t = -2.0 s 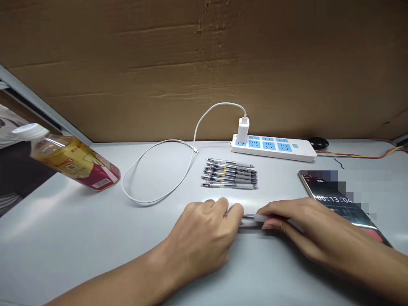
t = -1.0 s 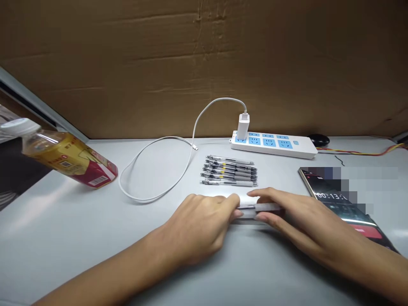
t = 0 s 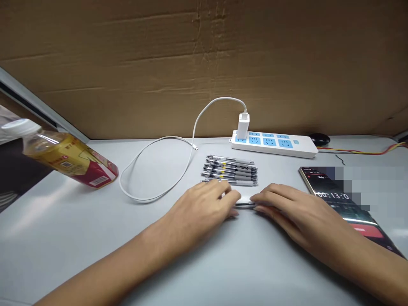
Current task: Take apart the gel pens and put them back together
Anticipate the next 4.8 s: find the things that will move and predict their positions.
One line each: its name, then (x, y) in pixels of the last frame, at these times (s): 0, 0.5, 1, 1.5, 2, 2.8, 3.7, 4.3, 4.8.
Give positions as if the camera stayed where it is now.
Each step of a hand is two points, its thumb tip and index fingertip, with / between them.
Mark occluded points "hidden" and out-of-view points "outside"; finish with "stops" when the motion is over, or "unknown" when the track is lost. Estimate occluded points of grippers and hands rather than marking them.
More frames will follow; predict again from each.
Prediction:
clear gel pen (barrel): (231, 207) (218, 209) (219, 210) (219, 209) (220, 209) (234, 227) (231, 217) (220, 217) (220, 217)
translucent white pen grip: (265, 201) (261, 198) (260, 197) (259, 198) (261, 197) (261, 204) (253, 210) (252, 202) (252, 202)
black ink refill: (245, 204) (228, 196) (231, 188) (229, 190) (229, 195) hidden hidden (227, 193) (231, 191)
left hand: (232, 211)/(230, 206) (200, 188)/(211, 192) (205, 192)/(213, 196) (204, 192)/(211, 197) (217, 195)/(213, 199) (241, 199)/(239, 203) (232, 216)/(238, 211) (209, 192)/(219, 197) (215, 190)/(216, 197)
right hand: (261, 207)/(252, 208) (272, 198)/(257, 200) (260, 203)/(250, 197) (255, 206)/(246, 195) (262, 203)/(253, 194) (265, 205)/(259, 197) (261, 211)/(249, 212) (260, 193)/(251, 195) (262, 194)/(254, 199)

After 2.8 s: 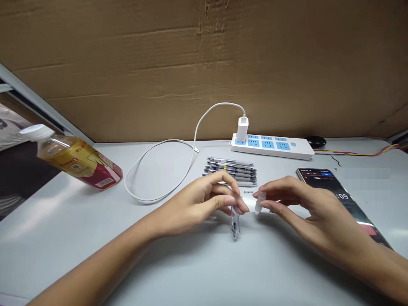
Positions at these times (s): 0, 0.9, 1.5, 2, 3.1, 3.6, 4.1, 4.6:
clear gel pen (barrel): (235, 223) (231, 215) (221, 216) stops
translucent white pen grip: (259, 202) (252, 209) (252, 201) stops
left hand: (241, 197)/(239, 201) (233, 215)/(238, 210) (210, 192)/(220, 197) (216, 190)/(218, 197) (215, 191)/(219, 197) (217, 190)/(220, 196) (223, 194)/(229, 197) (229, 194)/(231, 197)
right hand: (264, 203)/(258, 196) (260, 209)/(249, 211) (259, 193)/(251, 195) (261, 194)/(254, 199) (254, 191)/(246, 193) (255, 191)/(246, 193) (251, 194)/(243, 194) (257, 194)/(255, 195)

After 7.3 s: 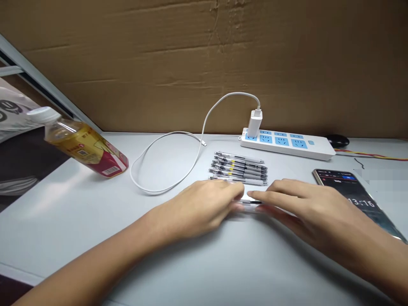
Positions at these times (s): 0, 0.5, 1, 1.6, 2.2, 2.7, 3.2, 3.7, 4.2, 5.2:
clear gel pen (barrel): (238, 202) (242, 200) (235, 185) (239, 185) (239, 189) (238, 188) (240, 192) (233, 162) (234, 155) (238, 149)
translucent white pen grip: hidden (261, 201) (253, 185) (253, 187) (252, 192) (251, 190) (252, 194) (258, 166) (255, 160) (250, 152)
gray-grip gel pen (barrel): (238, 180) (238, 180) (238, 180) (238, 180) (238, 180) (238, 180) (238, 180) (233, 184) (228, 187) (244, 206)
gray rubber pen grip: (254, 182) (254, 182) (254, 182) (254, 182) (254, 182) (254, 182) (254, 182) (250, 185) (245, 187) (265, 206)
left hand: (239, 207)/(232, 211) (245, 205)/(244, 211) (240, 187)/(235, 193) (235, 188)/(233, 191) (235, 191)/(230, 194) (234, 191)/(231, 193) (243, 195)/(232, 199) (228, 178)/(228, 157) (222, 191)/(217, 190) (230, 210)/(222, 212)
right hand: (268, 205)/(254, 203) (266, 207)/(260, 213) (268, 193)/(252, 181) (264, 189)/(257, 189) (266, 199)/(268, 211) (269, 196)/(268, 203) (264, 199)/(269, 208) (267, 176)/(254, 173) (246, 156)/(245, 158) (272, 214)/(259, 209)

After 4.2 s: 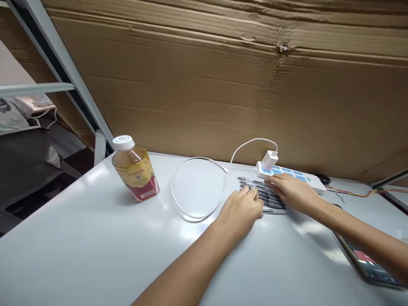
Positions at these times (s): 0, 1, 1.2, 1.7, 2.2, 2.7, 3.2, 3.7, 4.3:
translucent white pen grip: (279, 189) (270, 180) stops
gray-grip gel pen (barrel): (263, 211) (279, 228) (277, 227) (282, 224) (285, 231) (286, 236) (283, 230) (286, 234) (281, 229)
gray rubber pen grip: (279, 212) (298, 227) (295, 226) (297, 229) (298, 232) (298, 235) (300, 231) (306, 237) (306, 231)
left hand: (260, 214)/(254, 213) (269, 232)/(264, 234) (264, 229)/(262, 232) (274, 220)/(271, 223) (283, 231)/(274, 231) (277, 239)/(276, 244) (281, 234)/(274, 238) (280, 232)/(280, 237) (283, 230)/(275, 232)
right hand: (270, 184)/(266, 185) (305, 234)/(293, 231) (301, 235)/(292, 236) unknown

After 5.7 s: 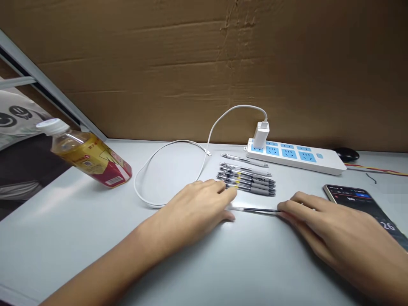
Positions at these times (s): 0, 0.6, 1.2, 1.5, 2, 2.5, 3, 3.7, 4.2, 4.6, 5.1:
gray-grip gel pen (barrel): (228, 208) hidden hidden hidden (210, 207) (218, 218) (226, 230) (228, 230) hidden hidden hidden
black ink refill: (255, 210) (248, 212) (244, 210) (244, 209) (238, 211) (247, 218) (245, 227) (245, 227) (251, 225) (253, 217) (267, 215)
left hand: (230, 217)/(225, 210) (228, 205)/(224, 212) (224, 203)/(221, 211) (222, 203)/(220, 209) (219, 219)/(207, 213) (227, 231)/(222, 227) (231, 209)/(226, 215) (236, 211)/(232, 213) (242, 223)/(236, 225) (228, 217)/(239, 223) (245, 220)/(253, 229)
right hand: (289, 218)/(281, 222) (281, 223)/(274, 222) unknown

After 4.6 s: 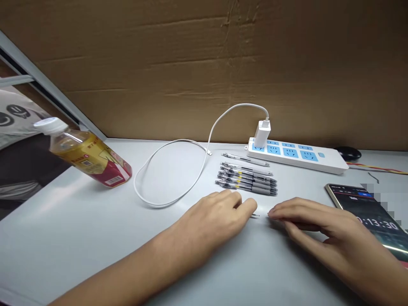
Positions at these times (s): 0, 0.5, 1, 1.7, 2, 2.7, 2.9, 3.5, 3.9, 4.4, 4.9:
gray-grip gel pen (barrel): hidden hidden hidden hidden hidden hidden hidden (195, 226) (225, 216) (247, 221) (247, 222)
black ink refill: (254, 216) (268, 214) (269, 213) (270, 213) (273, 229) (265, 225) (267, 229) (264, 220) (263, 216) (262, 221) (264, 222)
gray rubber pen grip: hidden (281, 215) (282, 211) (283, 212) (284, 219) (283, 229) (284, 233) (278, 224) (276, 220) hidden hidden
left hand: (229, 216)/(240, 222) (247, 219)/(254, 229) (248, 220)/(257, 231) (257, 220)/(261, 232) (272, 231)/(277, 230) (259, 227)/(253, 230) (259, 234)/(259, 236) (254, 245)/(269, 237) (227, 224)/(219, 219) (232, 225)/(235, 232) (217, 226)/(235, 231)
right hand: (282, 222)/(270, 225) (292, 223)/(278, 222) (298, 219)/(287, 219) (292, 224)/(283, 217) (279, 236)/(279, 238) (275, 233)/(267, 232) (273, 236)/(269, 238) (278, 242)/(260, 243) (282, 229)/(265, 223) (282, 231)/(262, 226) (287, 231)/(265, 224)

